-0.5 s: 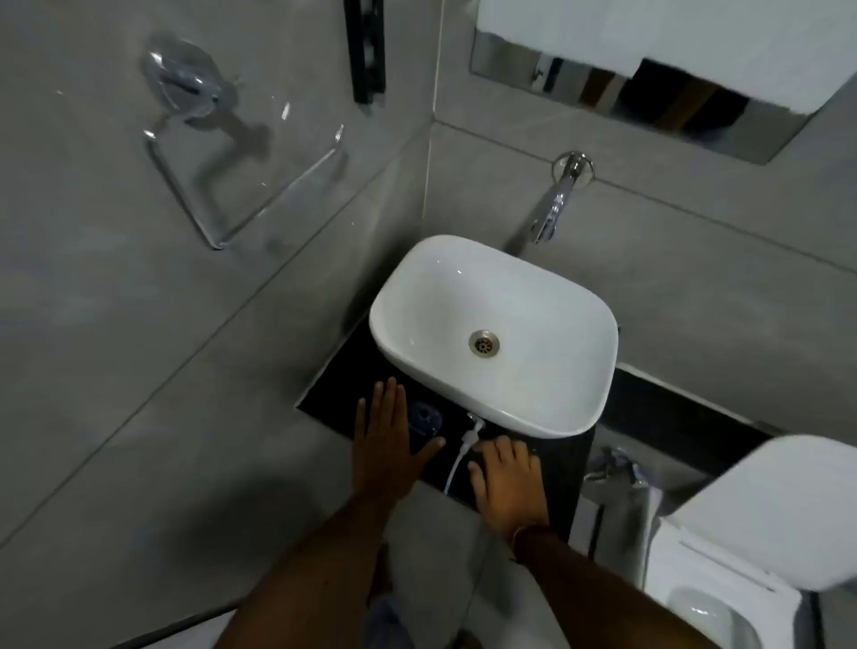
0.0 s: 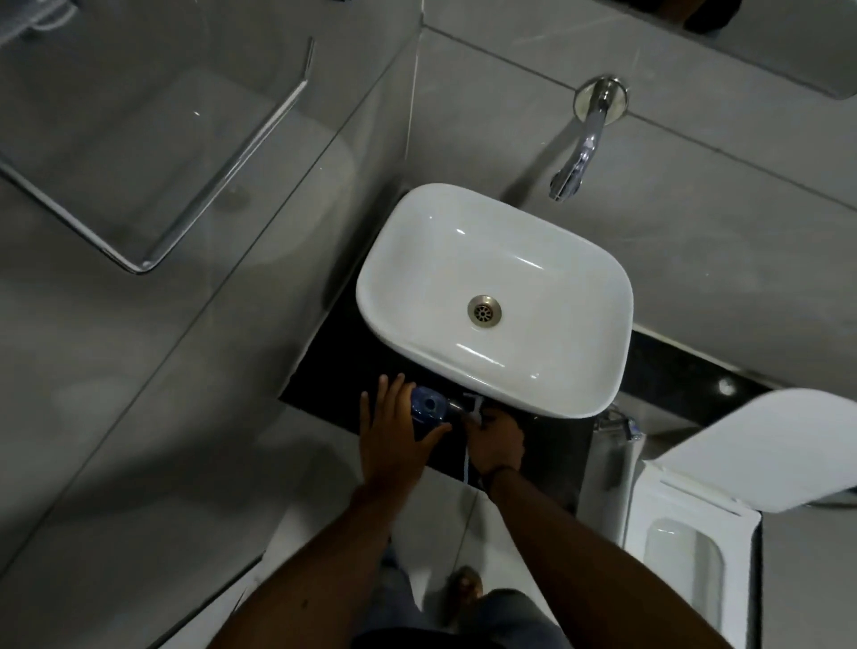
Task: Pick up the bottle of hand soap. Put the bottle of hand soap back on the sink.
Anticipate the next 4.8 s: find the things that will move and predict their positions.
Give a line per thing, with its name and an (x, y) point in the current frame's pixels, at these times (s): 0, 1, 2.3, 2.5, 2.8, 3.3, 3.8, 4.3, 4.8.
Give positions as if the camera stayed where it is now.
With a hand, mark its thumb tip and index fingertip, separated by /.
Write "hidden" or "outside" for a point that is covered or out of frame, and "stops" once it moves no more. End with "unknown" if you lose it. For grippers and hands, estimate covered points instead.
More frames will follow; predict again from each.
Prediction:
white soap pump with tube: (474, 416) (440, 395) (434, 399) stops
left hand: (449, 423)/(409, 385) (444, 418)/(411, 386) (429, 410)/(409, 389) (432, 410)/(410, 391) (438, 416)/(412, 392) (437, 414)/(410, 391) (442, 417)/(408, 390) stops
right hand: (465, 416)/(474, 419) (432, 408)/(433, 393) (423, 426)/(448, 411) (423, 425)/(442, 411) (426, 417)/(427, 395) (430, 426)/(451, 379) (434, 396)/(429, 392) (434, 398)/(434, 388) (455, 402)/(449, 401)

